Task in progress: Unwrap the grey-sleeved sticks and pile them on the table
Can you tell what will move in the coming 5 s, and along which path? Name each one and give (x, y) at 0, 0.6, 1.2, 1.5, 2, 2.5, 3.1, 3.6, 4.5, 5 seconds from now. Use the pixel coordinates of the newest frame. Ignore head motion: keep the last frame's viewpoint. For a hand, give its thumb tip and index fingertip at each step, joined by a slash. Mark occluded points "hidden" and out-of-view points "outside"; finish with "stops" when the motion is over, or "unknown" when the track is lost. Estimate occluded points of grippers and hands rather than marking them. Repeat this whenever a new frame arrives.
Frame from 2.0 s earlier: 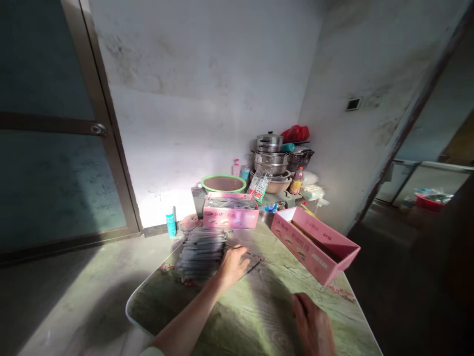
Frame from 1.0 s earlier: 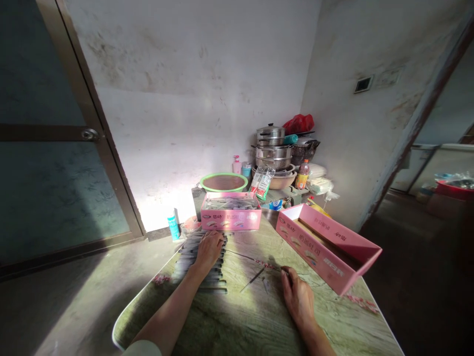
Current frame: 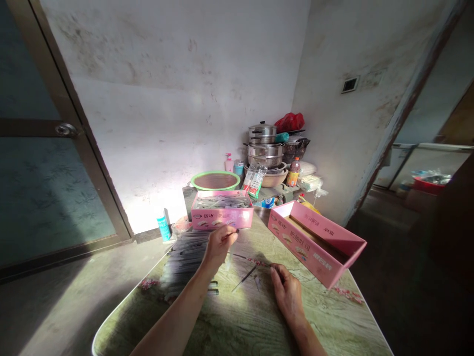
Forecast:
grey-sleeved stick: (227, 235) (252, 301) (273, 264) (270, 263) (267, 263) (266, 264) (252, 257) (251, 257) (249, 256) (243, 252)
left hand: (237, 235)/(237, 235) (270, 274)/(266, 274) (259, 263)/(257, 264) (257, 258)/(253, 261) (253, 254)/(249, 259) (252, 253)/(247, 258) (252, 254)/(252, 256) (251, 254)/(252, 256) (250, 252)/(251, 256) (245, 248)/(245, 252)
right hand: (273, 269)/(269, 272) (273, 267)/(272, 281) (290, 263)/(287, 270) (290, 262)/(286, 272) (287, 263)/(283, 276) (284, 263)/(282, 278) (275, 267)/(273, 281) (274, 267)/(270, 280) (268, 274)/(271, 280) (269, 277)/(272, 284)

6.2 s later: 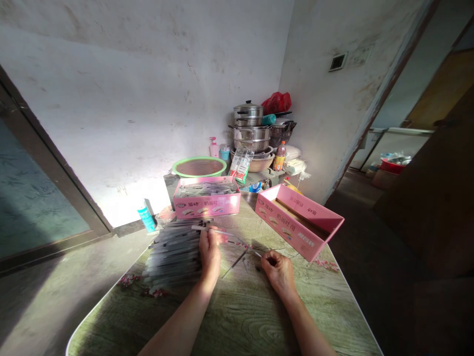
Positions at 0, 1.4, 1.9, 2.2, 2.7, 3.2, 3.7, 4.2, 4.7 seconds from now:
grey-sleeved stick: (211, 231) (245, 248) (271, 246) (284, 251) (281, 252) (284, 257) stops
thin dark rod: (235, 263) (235, 263) (235, 263) (235, 263) (235, 263) (235, 263) (235, 263) (235, 263) (232, 252)
left hand: (211, 230)/(216, 231) (231, 232)/(232, 235) (235, 238)/(234, 240) (235, 242)/(235, 245) (236, 248)/(239, 250) (224, 243)/(225, 245) (224, 251)/(227, 247) (221, 258)/(228, 245) (228, 262)/(233, 250)
right hand: (265, 259)/(264, 265) (254, 260)/(256, 273) (279, 255)/(279, 262) (287, 258)/(288, 264) (276, 251)/(277, 255) (252, 241)/(252, 244) (242, 251)/(239, 251) (250, 259)/(251, 262) (254, 264)/(255, 268)

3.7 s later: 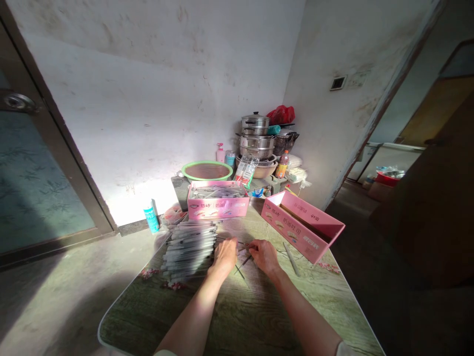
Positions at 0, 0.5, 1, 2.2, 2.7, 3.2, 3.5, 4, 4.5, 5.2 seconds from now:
grey-sleeved stick: hidden hidden hidden hidden hidden hidden (236, 233) (269, 266) (273, 270) (281, 253)
thin dark rod: (245, 261) (245, 261) (243, 251) (247, 249) (247, 249) (247, 249) (247, 249) hidden hidden hidden
left hand: (235, 250)/(237, 247) (232, 256)/(238, 245) (239, 260)/(243, 250) (236, 238)/(243, 234) (215, 229)/(215, 232) unknown
right hand: (252, 251)/(248, 251) (259, 259)/(259, 262) (263, 263)/(264, 267) (271, 232)/(270, 239) (270, 229)/(266, 236) (285, 249)/(281, 256) (282, 253)/(277, 263) (276, 253)/(271, 262) (270, 259)/(271, 268) (284, 251)/(284, 257)

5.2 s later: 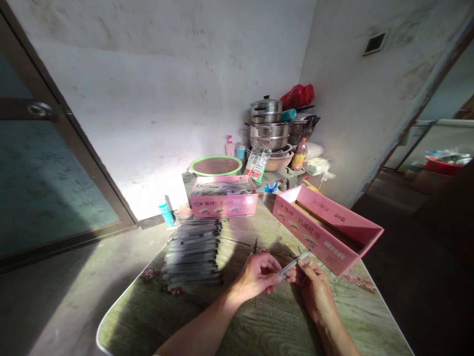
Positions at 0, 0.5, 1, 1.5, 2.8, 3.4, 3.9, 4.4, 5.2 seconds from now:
grey-sleeved stick: (293, 263) (278, 257) (277, 256) (276, 258) (272, 257) (271, 258) (269, 257) (258, 245) (245, 239)
left hand: (285, 277)/(279, 273) (264, 249)/(262, 251) (261, 247)/(260, 246) (259, 244)/(258, 244) (256, 241)/(254, 242) (256, 241)/(254, 241) (255, 241)/(253, 241) (248, 236)/(246, 238) (231, 230)/(232, 234)
right hand: (298, 260)/(297, 267) (298, 261)/(295, 261) (298, 261)/(291, 261) (293, 264)/(288, 275) (285, 268)/(286, 280) (283, 269)/(285, 278) (284, 266)/(282, 278) (283, 272)/(282, 276) (291, 271)/(287, 273)

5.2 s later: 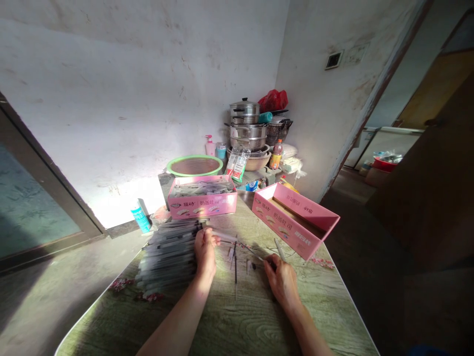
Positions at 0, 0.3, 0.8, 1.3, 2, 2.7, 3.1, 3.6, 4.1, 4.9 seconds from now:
grey-sleeved stick: (224, 236) (237, 245) (268, 244) (280, 254) stops
left hand: (211, 228)/(212, 232) (225, 231)/(225, 233) (256, 259)/(259, 247) (259, 279)/(259, 281) (251, 261)/(255, 261) (178, 227)/(182, 227) (141, 238)/(144, 242) (155, 241)/(159, 241) (164, 239)/(166, 240) (167, 241)/(169, 240)
right hand: (267, 262)/(264, 263) (263, 263)/(260, 268) (280, 258)/(281, 265) (309, 269)/(308, 273) (285, 264)/(283, 265) (266, 263)/(263, 261) stops

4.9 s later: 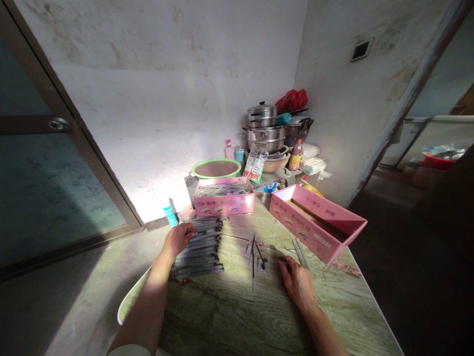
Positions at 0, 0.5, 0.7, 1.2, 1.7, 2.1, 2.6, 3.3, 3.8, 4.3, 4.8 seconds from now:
grey-sleeved stick: hidden hidden hidden hidden hidden hidden (227, 227) (276, 260) (259, 246) stops
left hand: (192, 234)/(194, 233) (216, 236)/(220, 237) (247, 254)/(250, 258) (227, 241)/(232, 244) (198, 239)/(203, 237) (197, 239)/(204, 236) (219, 233)/(226, 229) (272, 267)/(271, 263) (264, 250)/(262, 247) stops
right hand: (283, 262)/(279, 260) (282, 262)/(279, 260) (282, 262)/(279, 260) (282, 263)/(279, 261) (282, 262)/(279, 261) (282, 262)/(279, 260) (282, 262)/(278, 259) (284, 254)/(283, 266) (273, 262)/(266, 273) (271, 263)/(270, 270) (272, 261)/(269, 271)

